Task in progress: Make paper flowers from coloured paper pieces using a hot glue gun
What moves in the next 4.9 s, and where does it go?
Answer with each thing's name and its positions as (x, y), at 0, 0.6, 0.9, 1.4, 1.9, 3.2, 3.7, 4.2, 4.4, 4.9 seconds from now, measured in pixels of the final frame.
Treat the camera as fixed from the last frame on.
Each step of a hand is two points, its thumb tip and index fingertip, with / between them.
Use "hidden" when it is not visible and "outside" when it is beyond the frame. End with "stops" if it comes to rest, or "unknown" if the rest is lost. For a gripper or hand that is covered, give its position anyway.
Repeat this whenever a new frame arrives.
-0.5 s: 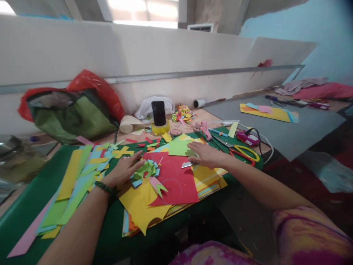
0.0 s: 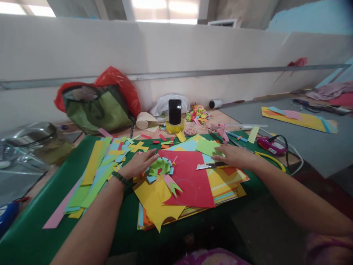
green and blue paper rosette with ribbon tails: (161, 170) (161, 170) (161, 170) (161, 170) (161, 170) hidden (100, 136) (144, 156) (159, 164) (163, 177)
red paper sheet: (190, 179) (190, 179) (193, 183) (191, 179) (191, 181) (186, 128) (181, 113) (186, 181) (190, 188) (191, 185)
yellow paper sheet with round cut-outs: (156, 202) (156, 202) (156, 202) (156, 202) (156, 202) (157, 147) (195, 130) (152, 199) (149, 213) (152, 215)
green paper rectangle: (207, 147) (207, 147) (206, 152) (202, 153) (197, 154) hidden (209, 148) stops
left hand: (159, 155)/(158, 151) (162, 162)/(161, 155) (161, 160)/(160, 160) (108, 134)/(114, 134) (108, 133)/(115, 134) unknown
right hand: (212, 157)/(211, 154) (180, 152)/(176, 149) (182, 152)/(181, 151) (172, 149)/(176, 149) (165, 152)/(168, 151) (192, 118)/(191, 118) (191, 110)/(188, 112) (183, 158)/(183, 157) (184, 161)/(182, 160) (193, 153)/(185, 151)

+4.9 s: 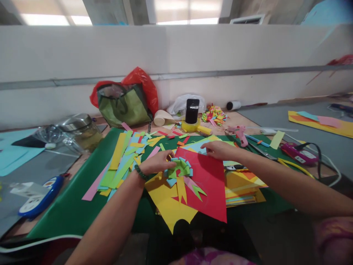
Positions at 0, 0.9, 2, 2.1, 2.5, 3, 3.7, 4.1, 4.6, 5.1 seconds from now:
green and blue paper rosette with ribbon tails: (179, 171) (175, 158) stops
red paper sheet: (206, 183) (206, 183) (206, 183) (206, 183) (206, 183) (206, 183) (203, 169) (200, 166) (191, 171) (190, 170)
left hand: (177, 165)/(174, 162) (146, 130)/(147, 137) unknown
right hand: (209, 152)/(200, 150) (245, 177)/(238, 174) (243, 179)/(241, 175) (245, 179)/(242, 175) (245, 178)/(241, 174) (237, 209)/(234, 196) (194, 201)/(196, 204) (200, 191)/(202, 193) (214, 180)/(213, 184) (210, 187)/(202, 177)

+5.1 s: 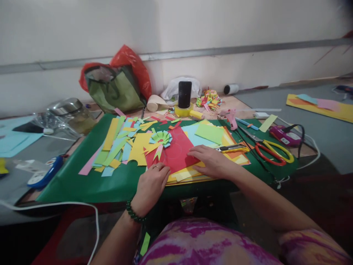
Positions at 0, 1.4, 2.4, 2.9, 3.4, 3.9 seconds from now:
left hand: (169, 172)/(169, 172) (158, 164)/(157, 168) (155, 166)/(156, 162) (158, 173)/(168, 167) (161, 191)/(158, 173) (181, 181)/(181, 160)
right hand: (194, 165)/(187, 157) (190, 154)/(191, 154) (192, 155)/(187, 143) (197, 162)/(190, 161) (207, 159)/(197, 159) (270, 148)/(262, 146)

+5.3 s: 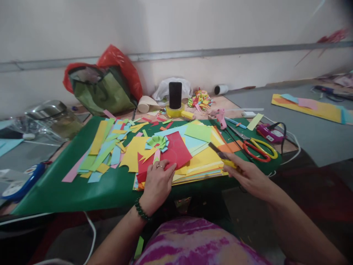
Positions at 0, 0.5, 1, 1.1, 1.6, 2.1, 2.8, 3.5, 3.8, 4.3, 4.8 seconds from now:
yellow and black utility knife: (223, 156) (208, 154) (209, 162) (208, 161) (208, 167) (203, 168) (203, 167) (197, 172) (194, 174) (190, 175) (178, 180)
left hand: (172, 170)/(176, 165) (189, 182)/(184, 161) unknown
right hand: (224, 165)/(216, 155) (214, 158)/(207, 151) (213, 164)/(204, 157) (212, 164)/(203, 158) (214, 169)/(204, 163) (211, 171)/(201, 165) (210, 170)/(200, 164) (203, 174)/(195, 168) (201, 176)/(193, 170) (199, 179)/(190, 172) (190, 184)/(181, 177)

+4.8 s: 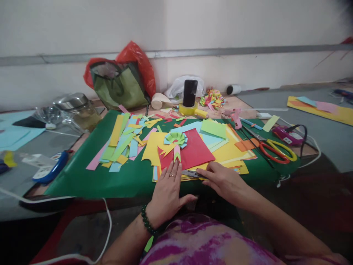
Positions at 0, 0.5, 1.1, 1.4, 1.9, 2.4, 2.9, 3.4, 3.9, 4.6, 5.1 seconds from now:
red paper sheet: (192, 151) (193, 152) (192, 152) (192, 151) (192, 151) (193, 152) (192, 152) (191, 151) (191, 149) (184, 158) (184, 158)
yellow and black utility knife: (196, 174) (191, 177) (195, 176) (199, 174) (189, 176) (186, 178) (180, 181) (244, 144) (247, 151) stops
red paper strip: hidden hidden hidden hidden hidden hidden hidden hidden (196, 165) (213, 146) (212, 148)
left hand: (197, 198)/(183, 165) (183, 200)/(170, 168) (169, 181)/(169, 167) (168, 174)/(171, 167) (173, 186)/(170, 167) (177, 191)/(169, 167) (175, 190)/(170, 167) (170, 172)/(167, 167) (173, 174)/(172, 175) (150, 131)/(142, 126) (174, 144)/(169, 132)
right hand: (206, 180)/(197, 173) (203, 182)/(193, 175) (207, 181)/(197, 173) (208, 179)/(199, 171) (197, 182)/(188, 172) (194, 184)/(186, 175) (190, 189)/(181, 180) (242, 147)/(242, 142) (217, 164)/(210, 153) (218, 145)/(211, 149) (200, 133)/(195, 129)

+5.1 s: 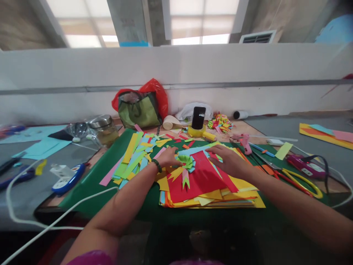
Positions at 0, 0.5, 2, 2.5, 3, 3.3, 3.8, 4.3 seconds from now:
green and blue paper rosette with ribbon tails: (185, 161) (184, 155) (181, 154) stops
pink hot glue gun: (242, 141) (242, 141) hidden (252, 127) (206, 158) (208, 161) (207, 159) hidden
red paper strip: (223, 174) (225, 183) stops
left hand: (183, 165)/(179, 151) (184, 160)/(183, 155) (182, 155)/(184, 152) (183, 156)/(184, 152) stops
right hand: (209, 156)/(204, 152) (188, 152)/(184, 140) unknown

